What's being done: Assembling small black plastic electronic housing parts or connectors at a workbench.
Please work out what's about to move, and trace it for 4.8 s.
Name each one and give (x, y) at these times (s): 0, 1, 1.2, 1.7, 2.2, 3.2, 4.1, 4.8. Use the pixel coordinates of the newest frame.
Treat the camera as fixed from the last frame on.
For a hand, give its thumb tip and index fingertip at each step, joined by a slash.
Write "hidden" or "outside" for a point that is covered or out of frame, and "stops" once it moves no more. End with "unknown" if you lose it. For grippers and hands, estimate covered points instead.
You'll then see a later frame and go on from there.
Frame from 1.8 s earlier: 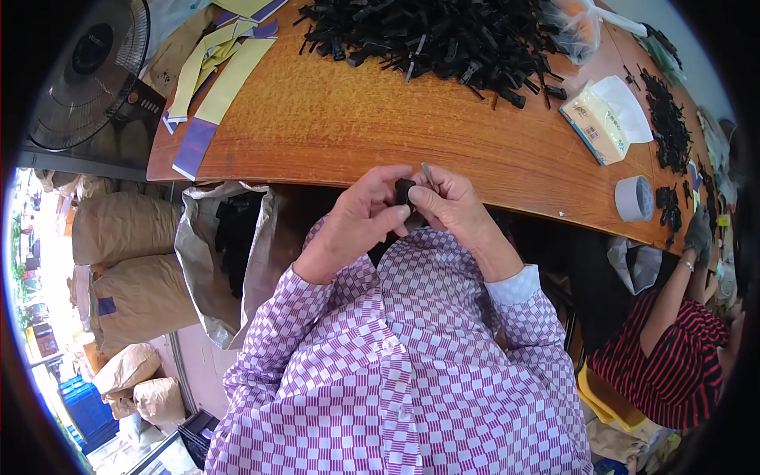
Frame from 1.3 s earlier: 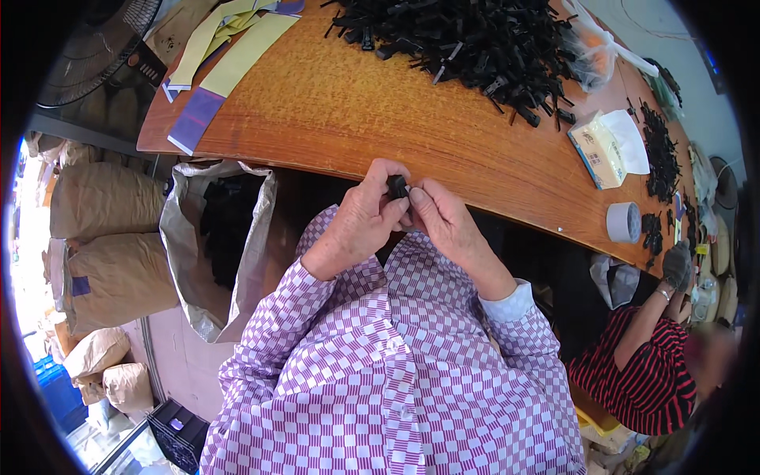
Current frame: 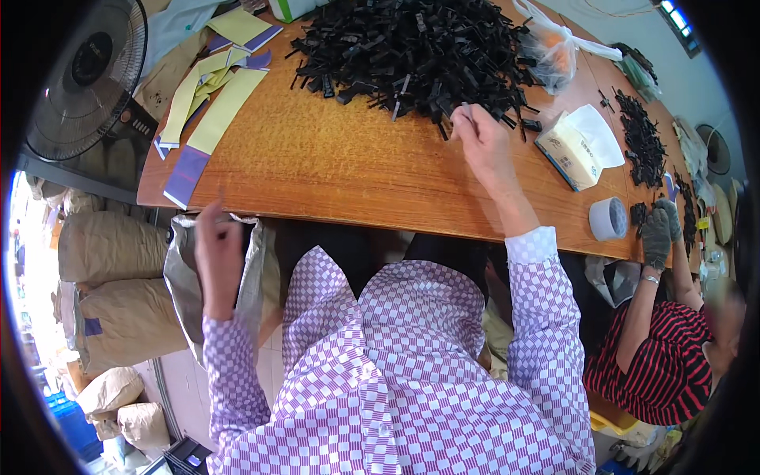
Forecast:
small metal blade: hidden hidden hidden hidden (427, 199) hidden (382, 197) hidden
black plastic housing: hidden (366, 199) (364, 202) (376, 204) (380, 194) (380, 207) (378, 200) (195, 244)
left hand: (236, 226)/(219, 201) (377, 213)/(369, 183) (373, 215)/(367, 190) (377, 213)/(375, 193) (378, 187)/(386, 165) (382, 221)/(388, 189) (375, 208)/(381, 183) (198, 243)/(194, 225)
right hand: (457, 117)/(454, 118) (380, 194)/(376, 198) (375, 203)/(373, 208) (381, 206)/(383, 211) (413, 203)/(404, 203) (403, 204)/(387, 197) (383, 199)/(372, 186) (450, 141)/(460, 134)

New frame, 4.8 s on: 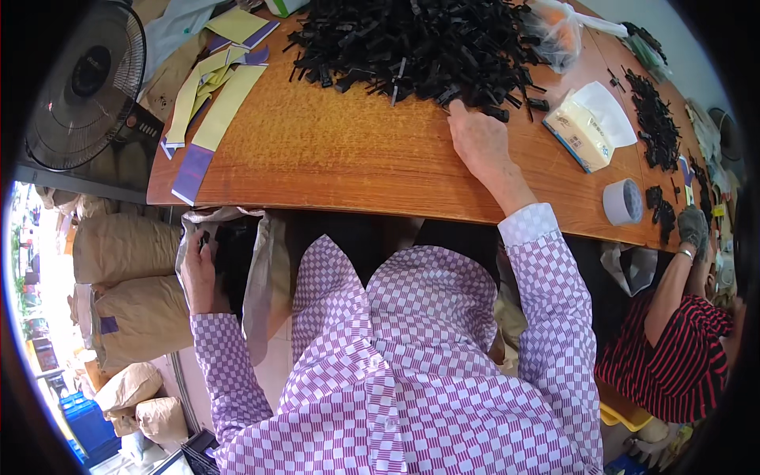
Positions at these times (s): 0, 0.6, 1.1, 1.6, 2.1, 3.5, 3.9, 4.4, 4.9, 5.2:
small metal blade: hidden hidden hidden hidden hidden (398, 201) (390, 196) (389, 206) (389, 214) (384, 203)
black plastic housing: hidden (367, 136) (344, 175) (375, 192) (391, 202) (350, 206) (371, 217) (380, 211) (380, 212) (367, 205)
left hand: (206, 240)/(202, 223) (270, 211)/(276, 191) (310, 179)/(340, 165) (359, 201)/(373, 174) (393, 214)/(395, 190) (339, 208)/(346, 187) (361, 219)/(371, 197) (389, 225)/(387, 196) (389, 224)/(386, 206) (376, 212)/(369, 198)
right hand: (449, 123)/(459, 115) (393, 151)/(401, 158) (374, 206)/(378, 201) (395, 223)/(400, 219) (408, 212)/(401, 196) (382, 210)/(378, 210) (378, 208)/(378, 212) (395, 215)/(394, 226) (393, 218)/(390, 225) (380, 207)/(381, 217)

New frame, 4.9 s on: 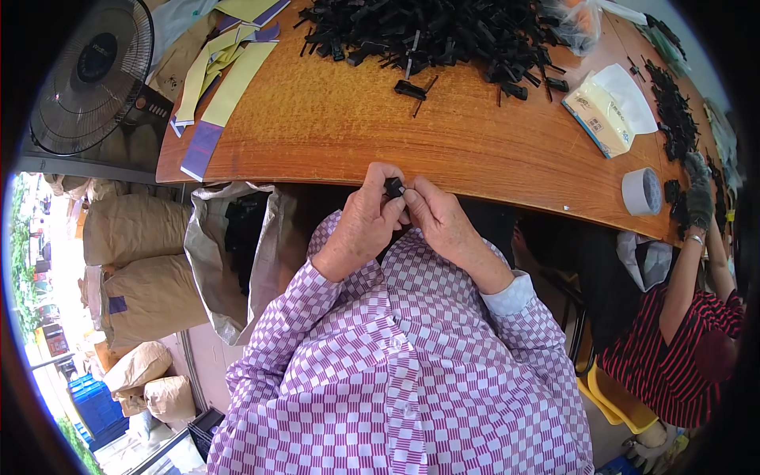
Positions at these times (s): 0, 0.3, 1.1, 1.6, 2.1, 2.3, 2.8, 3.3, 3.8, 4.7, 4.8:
small metal blade: (403, 190) (397, 178) (383, 149) (389, 180) (393, 186) (395, 188) (398, 194) (397, 198) (389, 191) (393, 184) (393, 184)
black plastic housing: (393, 188) (379, 179) hidden hidden hidden hidden hidden hidden hidden hidden hidden
black plastic housing: (411, 90) (411, 90) (368, 156) (386, 194) (388, 189) (392, 192) (391, 196) (389, 199) (379, 195) (370, 204) (372, 207)
left hand: (402, 200)/(400, 182) (389, 187)/(381, 172) (388, 191)/(353, 146) (402, 214)/(380, 165) (407, 204)/(401, 176) (409, 208)/(406, 183) (401, 210)/(396, 184) (401, 213)/(392, 191) (388, 209)/(377, 183) (370, 200)/(388, 179) (372, 202)/(390, 182)
right hand: (406, 193)/(403, 201) (393, 182)/(394, 193) (373, 163)/(387, 164) (383, 190)/(385, 198) (410, 187)/(402, 193) (411, 194)/(406, 200) (403, 201)/(406, 203) (400, 207)/(399, 204) (389, 198)/(385, 201) (385, 186)/(377, 182) (383, 196)/(371, 188)

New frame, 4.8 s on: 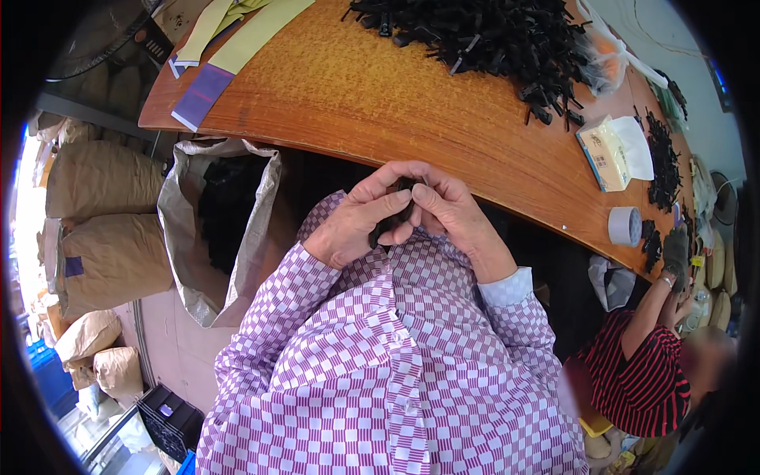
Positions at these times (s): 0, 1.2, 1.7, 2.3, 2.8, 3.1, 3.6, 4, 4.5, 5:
black plastic housing: (403, 192) (422, 180) (411, 178) hidden hidden hidden hidden hidden hidden hidden
black plastic housing: hidden hidden hidden hidden hidden hidden hidden hidden (515, 33) (446, 98)
left hand: (408, 189)/(426, 172) (420, 192)/(427, 164) (410, 188)/(419, 160) (194, 181)/(185, 164) (496, 101)/(521, 78) (563, 132)/(588, 114) (534, 108)/(540, 108) (520, 115)/(522, 114) (516, 47)/(520, 39) (435, 110)/(439, 91)
right hand: (417, 184)/(400, 173) (433, 186)/(416, 177) (419, 178)/(404, 169) (445, 126)/(443, 114) (423, 137)/(420, 121) (416, 128)/(416, 118) (423, 131)/(426, 125) (427, 119)/(430, 97) (440, 118)/(446, 112) (436, 132)/(449, 111)

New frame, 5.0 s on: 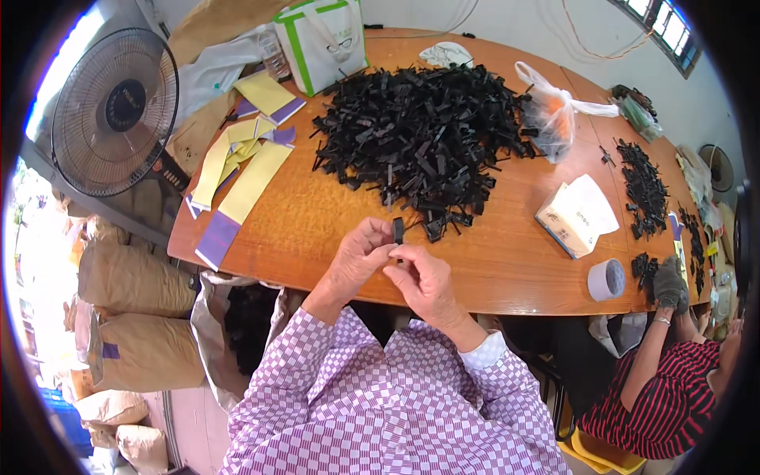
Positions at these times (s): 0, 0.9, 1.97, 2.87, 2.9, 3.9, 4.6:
small metal blade: hidden (400, 284) (377, 301) (396, 289) (394, 290) (381, 298) (386, 277)
black plastic housing: (398, 232) (383, 298) (371, 304) (375, 306) (377, 308) (377, 298) (380, 278)
left hand: (391, 244)/(392, 227) (389, 312)/(386, 285) (375, 313)/(369, 295) (365, 303)/(378, 284) (369, 306)/(382, 287) (375, 306)/(380, 279) (377, 289)/(380, 259)
right hand: (390, 266)/(396, 249) (383, 300)/(394, 302) (377, 307)/(379, 311) (392, 299)/(385, 296) (391, 300)/(384, 297) (384, 299)/(372, 294) (391, 278)/(375, 275)

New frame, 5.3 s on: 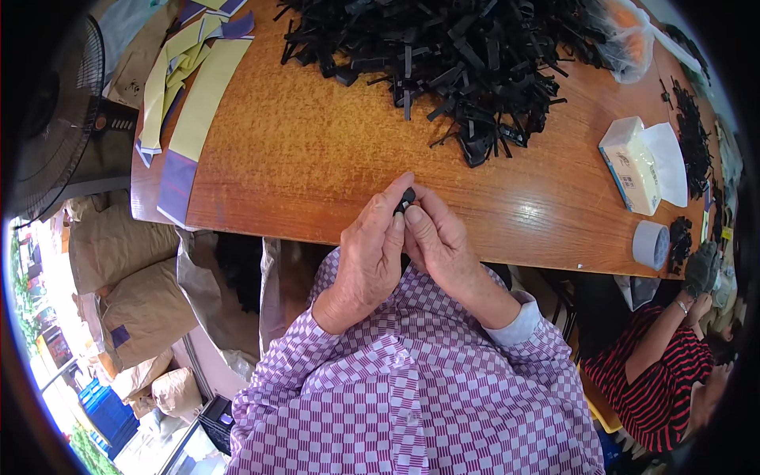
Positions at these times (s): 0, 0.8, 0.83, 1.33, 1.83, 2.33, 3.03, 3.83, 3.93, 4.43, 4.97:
small metal blade: (406, 205) (465, 162) (467, 160) (505, 134) (473, 145) (440, 158) (439, 151) (457, 155) (448, 158) (405, 173) hidden
black plastic housing: (405, 201) (404, 221) (407, 222) hidden hidden hidden hidden hidden hidden hidden hidden
black plastic housing: (475, 152) (469, 148) (470, 147) (479, 150) (444, 160) (434, 155) (399, 142) (428, 172) (421, 167) (395, 171) hidden
left hand: (398, 215)/(405, 177) (405, 179)/(412, 189) (411, 180)/(418, 191) (470, 198)/(466, 116) (451, 182)/(447, 135) (433, 171)/(439, 134) (401, 152)/(399, 120) (432, 192)/(438, 142) (428, 189)/(432, 142) (402, 183)/(397, 157) (241, 252)/(235, 238)
right hand: (408, 211)/(391, 192) (489, 168)/(487, 140) (488, 165)/(487, 137) (488, 140)/(475, 134) (472, 158)/(448, 145) (448, 157)/(432, 137) (435, 160)/(425, 146) (438, 167)/(430, 170) (438, 170)/(428, 173) (409, 179)/(405, 178) (464, 167)/(470, 131)

